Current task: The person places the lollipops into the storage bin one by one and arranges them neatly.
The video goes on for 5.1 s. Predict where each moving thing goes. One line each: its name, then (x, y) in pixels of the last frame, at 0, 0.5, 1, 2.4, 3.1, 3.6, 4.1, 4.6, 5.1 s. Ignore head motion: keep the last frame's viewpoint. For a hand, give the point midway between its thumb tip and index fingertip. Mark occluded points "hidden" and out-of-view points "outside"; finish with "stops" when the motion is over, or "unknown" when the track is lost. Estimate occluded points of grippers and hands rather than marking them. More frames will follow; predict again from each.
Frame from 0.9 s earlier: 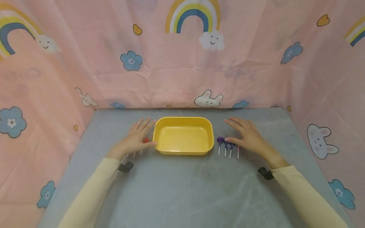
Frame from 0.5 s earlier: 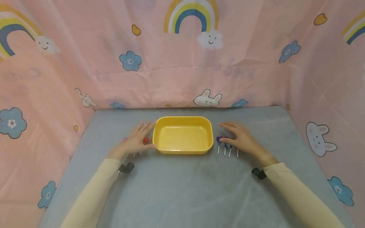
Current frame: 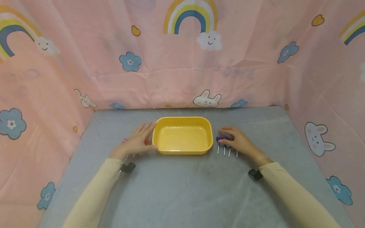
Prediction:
purple lollipop: (218, 142) (218, 142) (219, 142) (219, 139) (219, 132) (214, 129) (206, 127) (199, 125) (190, 123)
right hand: (223, 136) (223, 138) (224, 138) (225, 135) (225, 127) (220, 124) (212, 123) (205, 120) (195, 119)

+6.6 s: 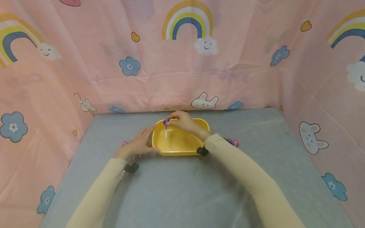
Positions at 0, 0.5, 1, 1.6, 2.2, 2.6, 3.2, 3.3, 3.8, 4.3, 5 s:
purple lollipop: (166, 126) (162, 130) (162, 134) (161, 137) stops
right hand: (172, 122) (168, 126) (167, 129) (166, 132) (166, 134) (166, 135) (166, 135) (166, 135) (167, 134) (169, 134) (182, 128)

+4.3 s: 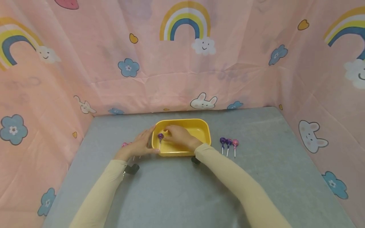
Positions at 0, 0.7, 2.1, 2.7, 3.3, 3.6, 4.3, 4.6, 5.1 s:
right hand: (169, 135) (181, 128) (224, 132) (228, 136) (228, 138) stops

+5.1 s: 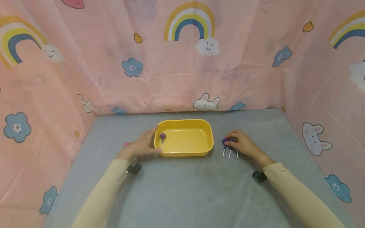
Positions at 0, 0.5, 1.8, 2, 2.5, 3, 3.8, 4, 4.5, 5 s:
purple lollipop: (225, 145) (225, 144) (221, 130) (217, 128) (206, 126) (192, 126) (174, 129) (172, 129) (169, 132) (167, 134)
right hand: (229, 141) (230, 140) (226, 125) (222, 124) (210, 122) (196, 123) (179, 125) (176, 126) (173, 129) (173, 130)

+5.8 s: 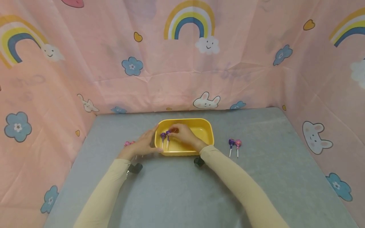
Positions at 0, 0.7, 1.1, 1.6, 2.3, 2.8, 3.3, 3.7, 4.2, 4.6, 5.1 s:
right hand: (173, 133) (174, 134) (174, 135) (174, 135) (174, 135) (174, 134) (175, 133) (181, 132) (190, 127) (202, 122) (216, 120)

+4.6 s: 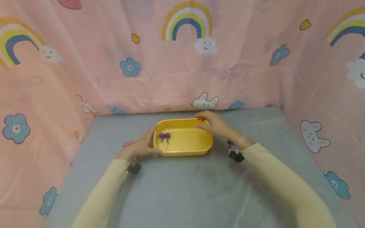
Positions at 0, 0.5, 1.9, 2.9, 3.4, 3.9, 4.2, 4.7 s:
right hand: (200, 122) (215, 120) (234, 134) (234, 139) stops

